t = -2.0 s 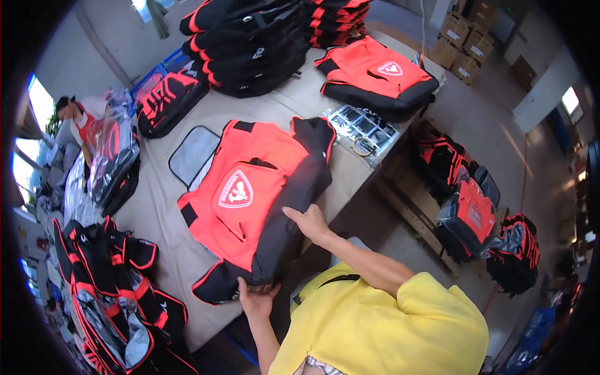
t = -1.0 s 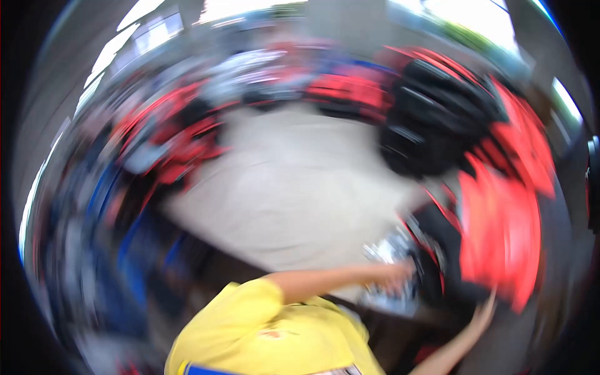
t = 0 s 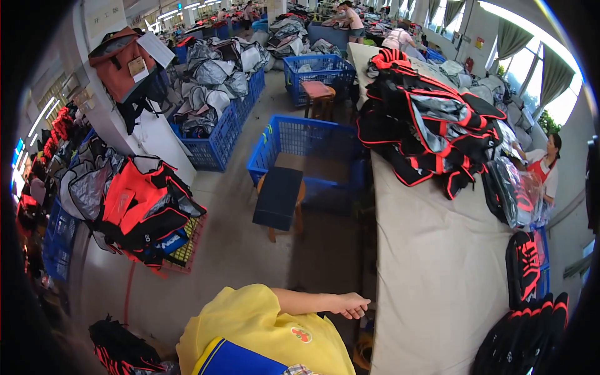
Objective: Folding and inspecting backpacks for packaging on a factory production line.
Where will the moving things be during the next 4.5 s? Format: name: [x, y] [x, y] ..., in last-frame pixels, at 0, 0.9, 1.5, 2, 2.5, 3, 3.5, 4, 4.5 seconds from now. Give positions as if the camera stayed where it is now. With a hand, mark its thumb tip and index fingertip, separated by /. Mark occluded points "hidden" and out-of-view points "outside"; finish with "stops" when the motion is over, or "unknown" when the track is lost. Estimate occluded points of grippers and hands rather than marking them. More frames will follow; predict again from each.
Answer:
red and black backpack: [436, 108] [436, 108] [435, 110] [450, 104] [469, 185] [445, 269] [441, 265] [444, 265] [440, 260]
left hand: [371, 301]/[366, 311] [368, 225]/[370, 236] [394, 103]/[403, 86] [426, 77]/[431, 73] [479, 239]/[481, 234] [388, 289]/[404, 294] [399, 292]/[410, 294] [380, 292]/[388, 300] [421, 217]/[427, 213]
right hand: [417, 340]/[407, 342] [383, 306]/[373, 312] [377, 310]/[370, 309] [369, 322]/[363, 321] [385, 336]/[380, 336] [424, 363]/[442, 334] [430, 349]/[440, 331] [419, 268]/[430, 268] [411, 278]/[426, 279]

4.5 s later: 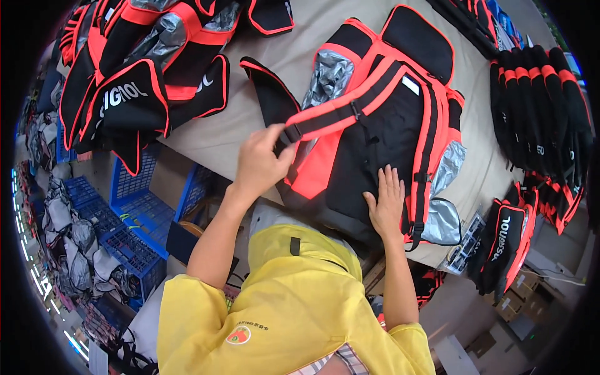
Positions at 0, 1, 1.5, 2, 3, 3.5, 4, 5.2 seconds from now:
red and black backpack: [375, 141] [377, 132] [375, 130] [379, 128] [384, 126] [383, 136] [387, 130] [384, 123]
left hand: [288, 152]/[289, 134] [353, 89]/[337, 84] [331, 92]/[327, 98] [334, 85]/[327, 92] [351, 103]/[344, 90] [353, 100]/[352, 97] [364, 71]/[363, 52] [360, 76]/[364, 56]
right hand: [365, 192]/[382, 170] [394, 86]/[415, 74] [382, 92]/[402, 81] [386, 88]/[403, 78] [354, 87]/[374, 69] [369, 102]/[377, 77] [381, 123]/[403, 109] [376, 121]/[393, 109]

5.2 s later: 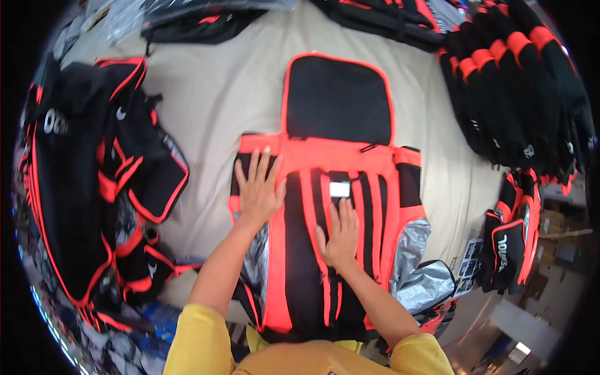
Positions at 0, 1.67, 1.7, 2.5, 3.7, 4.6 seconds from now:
red and black backpack: [328, 225] [265, 298] [266, 298] [309, 258] [281, 266] [297, 252]
left hand: [283, 182]/[279, 156] [237, 338]/[233, 341] [238, 340]/[233, 341] [315, 263]/[306, 230] [196, 304]/[195, 292] [211, 287]/[212, 286]
right hand: [318, 227]/[334, 204] [314, 343]/[326, 338] [314, 342]/[325, 336] [300, 334]/[310, 327] [288, 319]/[287, 309] [283, 314]/[280, 305]

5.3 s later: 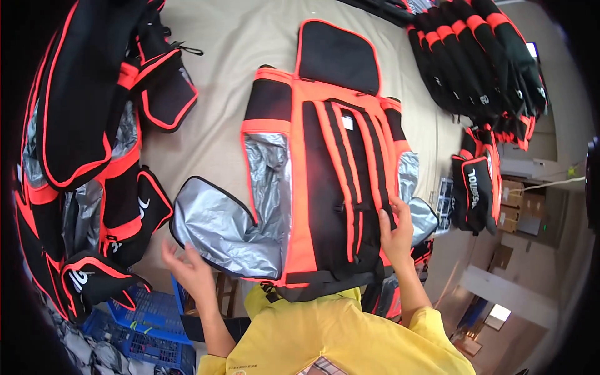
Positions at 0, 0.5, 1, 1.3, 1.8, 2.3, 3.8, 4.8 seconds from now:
red and black backpack: [328, 183] [331, 182] [340, 191] [367, 218] [350, 207] [341, 193] [333, 202] [336, 214]
left hand: [191, 245]/[171, 238] [295, 218]/[300, 195] [360, 234]/[350, 231] [345, 228]/[339, 238] [287, 238]/[289, 247] [293, 240]/[298, 244] [297, 255]/[306, 261] [300, 265]/[298, 243]
right hand: [382, 214]/[391, 199] [363, 216]/[372, 203] [352, 216]/[355, 205] [356, 213]/[358, 205] [356, 214]/[359, 207] [358, 215]/[360, 209] [314, 253]/[311, 250] [359, 220]/[353, 229]

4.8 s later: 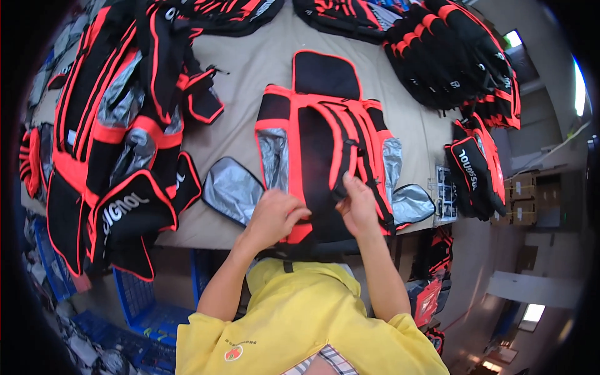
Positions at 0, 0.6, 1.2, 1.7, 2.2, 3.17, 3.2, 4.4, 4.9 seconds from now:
red and black backpack: [326, 167] [342, 152] [331, 155] [335, 148] [332, 146] [330, 158] stops
left hand: [303, 212]/[299, 190] [329, 163]/[301, 131] [314, 127]/[309, 113] [316, 130]/[311, 113] [317, 128]/[313, 112] [309, 138]/[303, 121] [309, 138]/[303, 120] [308, 133]/[304, 117] [305, 126]/[303, 110]
right hand: [348, 174]/[344, 183] [331, 202]/[331, 201] [343, 101]/[355, 108] [283, 90]/[277, 93] [314, 98]/[314, 95] [362, 136]/[363, 138] [362, 136]/[363, 138] [362, 131]/[363, 134] [365, 125]/[361, 128]

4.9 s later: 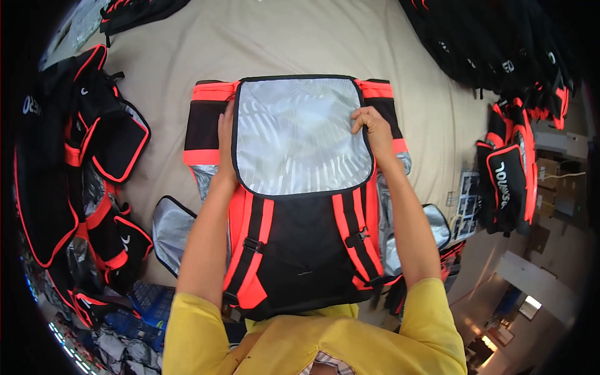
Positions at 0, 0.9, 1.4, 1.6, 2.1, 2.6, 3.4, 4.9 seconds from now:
red and black backpack: [300, 187] [332, 196] [338, 192] [337, 191] [310, 187] stops
small black thread snips: hidden [467, 229] [456, 226] [457, 229] [473, 196] [367, 186] [378, 178] [370, 189]
left hand: [259, 139]/[255, 114] [330, 197]/[337, 171] [330, 196]/[329, 170] [329, 196]/[330, 170] [345, 202]/[354, 187] [347, 206]/[357, 190] [349, 204]/[350, 192] [347, 183]/[346, 182]
right hand: [361, 124]/[354, 128] [455, 230]/[458, 225] [450, 231]/[455, 228] [451, 233]/[451, 233] [471, 199]/[471, 197] [372, 193]/[378, 183] [371, 186]/[373, 179] [366, 194]/[374, 187]

